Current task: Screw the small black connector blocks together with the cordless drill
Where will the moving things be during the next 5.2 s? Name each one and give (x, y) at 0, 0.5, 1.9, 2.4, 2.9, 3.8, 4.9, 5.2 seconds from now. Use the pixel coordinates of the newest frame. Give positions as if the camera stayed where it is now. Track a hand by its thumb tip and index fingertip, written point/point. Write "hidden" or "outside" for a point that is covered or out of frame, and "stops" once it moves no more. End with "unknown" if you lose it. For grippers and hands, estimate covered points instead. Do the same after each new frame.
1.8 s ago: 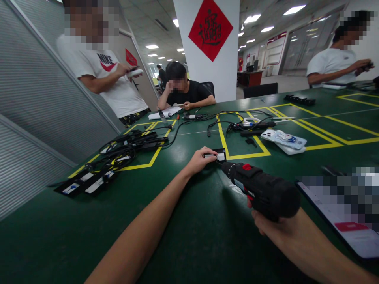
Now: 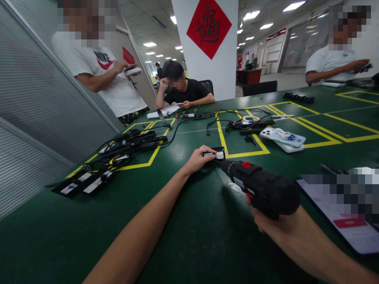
right hand: (254, 209)/(250, 208) (255, 210)/(252, 212) (257, 210)/(256, 216) (256, 209)/(254, 214) (255, 208)/(254, 214) (256, 210)/(252, 211) (256, 210)/(254, 213) (255, 209)/(254, 214)

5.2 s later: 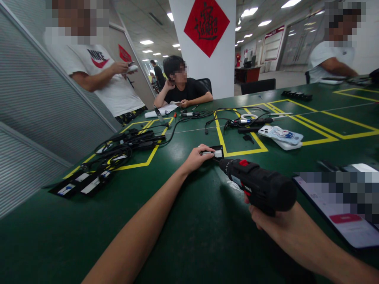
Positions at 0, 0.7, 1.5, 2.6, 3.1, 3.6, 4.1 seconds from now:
black and red cordless drill: (259, 185) (259, 185) (259, 184) (275, 199) (227, 212) (236, 229) (236, 229)
left hand: (213, 155)/(215, 152) (213, 155)/(215, 152) (213, 155)/(215, 152) (213, 156)/(215, 152) (217, 165)/(215, 148) stops
right hand: (252, 207)/(252, 211) (252, 206)/(248, 208) (253, 208)/(248, 209) (262, 218)/(256, 202) (242, 237)/(234, 191) (214, 158)/(218, 151) (216, 152)/(216, 147)

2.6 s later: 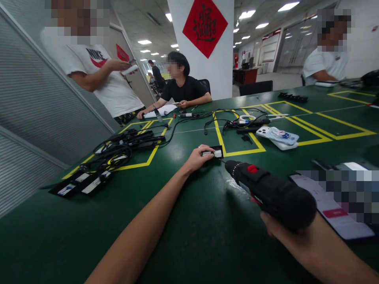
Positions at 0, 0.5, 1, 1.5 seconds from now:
black and red cordless drill: (272, 195) (228, 208) (236, 224) (236, 224)
left hand: (213, 155)/(215, 152) (217, 164)/(215, 147) stops
right hand: (261, 212)/(255, 198) (242, 231)/(234, 189) (215, 157)/(219, 150) (216, 152)/(216, 147)

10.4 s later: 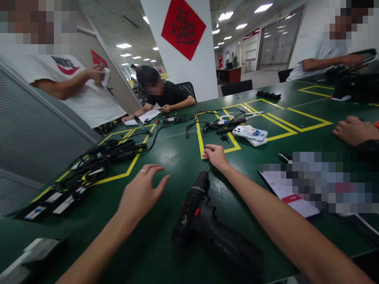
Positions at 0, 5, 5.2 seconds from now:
black connector block with white label: (38, 256) (110, 208) (152, 176)
left hand: (166, 177)/(163, 168) (120, 202)/(119, 196) (156, 179)/(155, 174)

